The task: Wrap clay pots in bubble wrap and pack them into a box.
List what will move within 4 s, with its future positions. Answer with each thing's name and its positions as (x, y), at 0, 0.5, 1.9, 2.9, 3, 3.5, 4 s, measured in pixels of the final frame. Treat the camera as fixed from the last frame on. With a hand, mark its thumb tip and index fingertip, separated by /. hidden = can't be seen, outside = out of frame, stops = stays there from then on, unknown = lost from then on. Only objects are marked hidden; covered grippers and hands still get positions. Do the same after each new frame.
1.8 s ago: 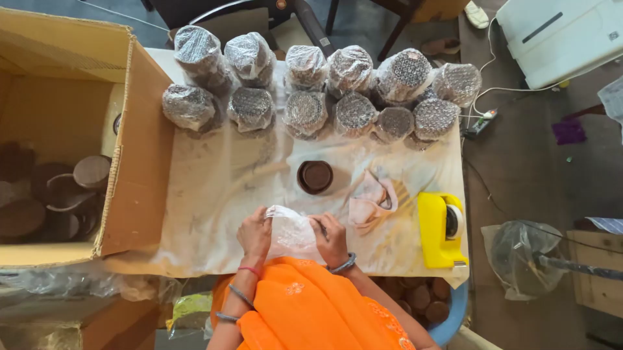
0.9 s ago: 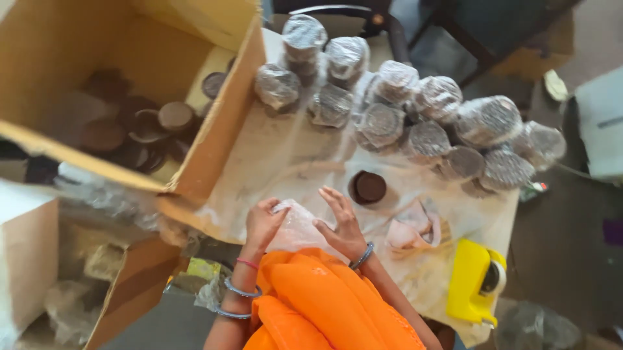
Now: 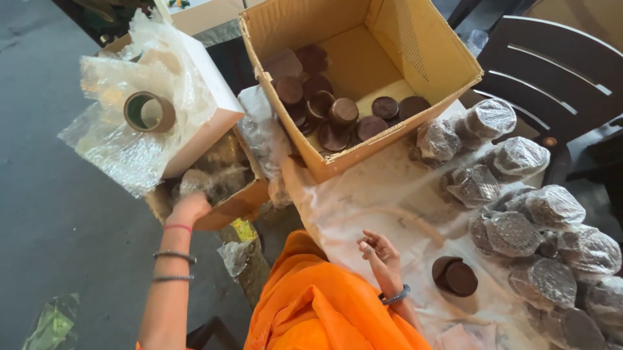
bubble wrap sheet: hidden (225, 179) (389, 249) (416, 306) (438, 307) (421, 292) (423, 303)
left hand: (204, 203)/(205, 200) (231, 175)/(227, 173) (195, 196)/(180, 193) (417, 273)/(419, 249) (433, 324)/(445, 274) (407, 245)/(401, 258) (406, 269)/(400, 252)
right hand: (364, 245)/(365, 232) (385, 263)/(382, 258) (427, 270)/(425, 266) (447, 339)/(444, 344) (446, 332)/(442, 328) (442, 333)/(440, 329) (460, 341)/(456, 337)

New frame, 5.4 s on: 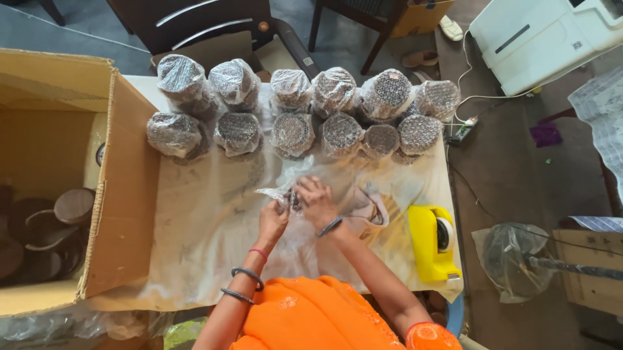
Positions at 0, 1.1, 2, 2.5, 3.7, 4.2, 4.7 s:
bubble wrap sheet: (291, 190) (309, 191) (311, 202) (301, 198) (321, 197) (317, 194) (315, 197)
round brown clay pot: (303, 197) (303, 197) (303, 197) (303, 197) (321, 192) (319, 189) (316, 193)
left hand: (288, 205)/(282, 207) (281, 184)/(280, 181) (279, 204)/(285, 210) (279, 190)/(282, 181) (324, 205)/(314, 175) (316, 216)/(311, 175) (310, 223)/(295, 177)
right hand: (299, 196)/(293, 185) (338, 182)/(337, 183) (347, 176)/(352, 178) (334, 174)/(340, 171) (336, 208)/(346, 185) (321, 199)/(318, 183) (336, 200)/(337, 185)

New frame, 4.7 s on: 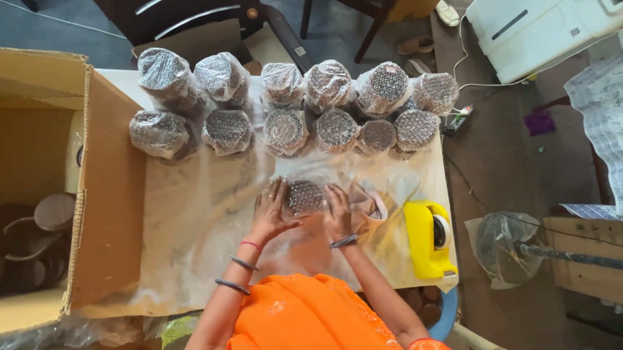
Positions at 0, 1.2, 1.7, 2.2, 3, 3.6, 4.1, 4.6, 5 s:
bubble wrap sheet: (305, 199) (292, 197) (298, 197) (300, 195) (300, 199) (300, 210) (299, 198) (291, 200) (289, 209)
round brown clay pot: (305, 197) (292, 196) (297, 196) (300, 193) (299, 197) (301, 208) (298, 193) (298, 193) (302, 202)
left hand: (300, 225)/(284, 179) (291, 220)/(278, 184) (300, 213)/(294, 178) (297, 220)/(279, 175) (289, 221)/(282, 178) (282, 192)/(283, 193) (260, 211)/(257, 202) (293, 231)/(285, 204) (285, 253)/(292, 242)
right hand: (326, 202)/(327, 187) (301, 192)/(302, 175) (302, 200)/(300, 180) (305, 210)/(317, 173) (307, 221)/(311, 178) (321, 189)/(318, 201) (342, 201)/(342, 194) (312, 179)/(312, 171) (302, 223)/(297, 186)

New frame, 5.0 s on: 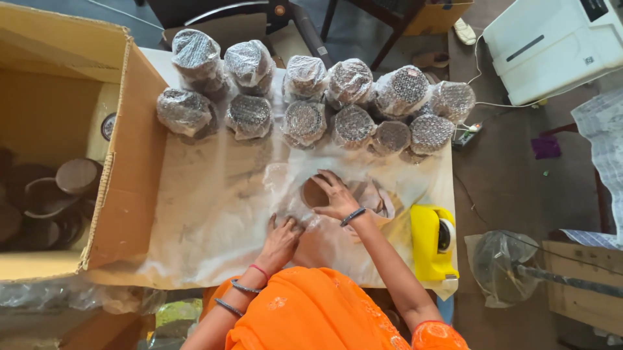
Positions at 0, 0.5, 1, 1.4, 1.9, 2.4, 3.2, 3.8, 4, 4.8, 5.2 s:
left hand: (295, 240)/(302, 230) (297, 239)/(301, 232) (298, 241)/(303, 231) (295, 232)/(297, 231) (316, 221)/(319, 211) (324, 221)/(322, 214) (307, 203)/(304, 203) (312, 213)/(317, 197) (316, 217)/(315, 196) (313, 220)/(316, 198) (312, 219)/(313, 192)
right hand: (314, 212)/(313, 176) (308, 213)/(314, 177) (335, 193)/(347, 175) (350, 219)/(351, 205) (347, 217)/(333, 202) (341, 215)/(342, 212) (338, 206)/(343, 195) (320, 200)/(319, 190) (342, 194)/(341, 186) (327, 198)/(326, 184) (325, 200)/(319, 192)

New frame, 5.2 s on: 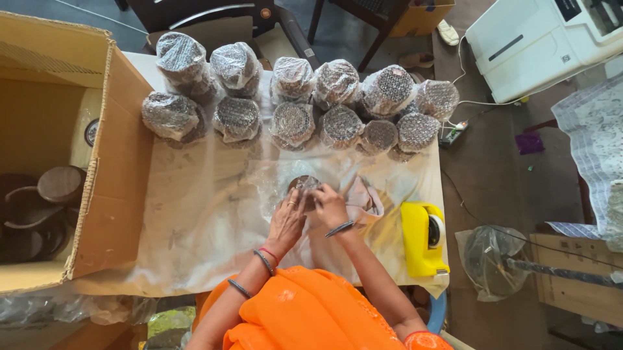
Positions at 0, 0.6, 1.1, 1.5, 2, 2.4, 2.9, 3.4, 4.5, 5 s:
left hand: (306, 218)/(305, 191) (295, 215)/(302, 191) (263, 178)/(246, 167) (298, 177)/(300, 157) (303, 181)/(303, 179) (300, 191)/(300, 188) (302, 197)/(304, 175) (309, 197)/(310, 183) (301, 197)/(300, 178) (273, 209)/(264, 184)
right hand: (318, 199)/(312, 191) (314, 197)/(314, 190) (309, 201)/(305, 185) (313, 199)/(306, 186) (313, 198)/(318, 177) (314, 199)/(322, 166) (312, 200)/(306, 193) (321, 199)/(318, 188) (311, 193)/(304, 180) (309, 197)/(303, 186)

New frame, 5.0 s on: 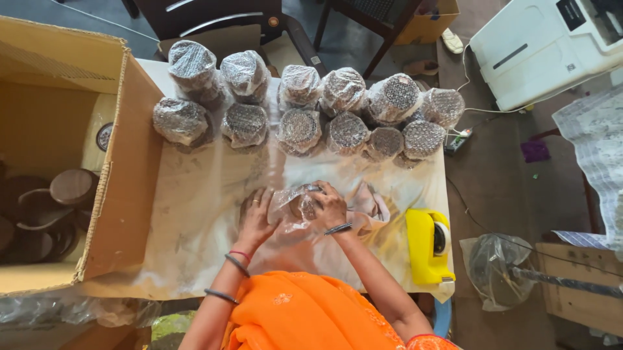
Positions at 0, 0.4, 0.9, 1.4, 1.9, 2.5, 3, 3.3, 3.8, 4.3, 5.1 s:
bubble wrap sheet: (297, 205) (307, 201) (306, 199) (301, 208) (304, 206) (302, 207) (315, 198) (318, 198) (304, 204) (305, 205) (310, 200)
round brown clay pot: (308, 202) (310, 201) (310, 201) (310, 200) (310, 201) (310, 200) (317, 199) (319, 197) (312, 198) stops
left hand: (277, 215)/(269, 190) (302, 202)/(303, 196) (304, 215)/(303, 192) (286, 225)/(271, 201) (293, 233)/(294, 228) (279, 230)/(279, 225) (314, 193)/(313, 188) (313, 189)/(313, 185) (271, 214)/(272, 201) (310, 227)/(274, 195) (295, 215)/(297, 206)

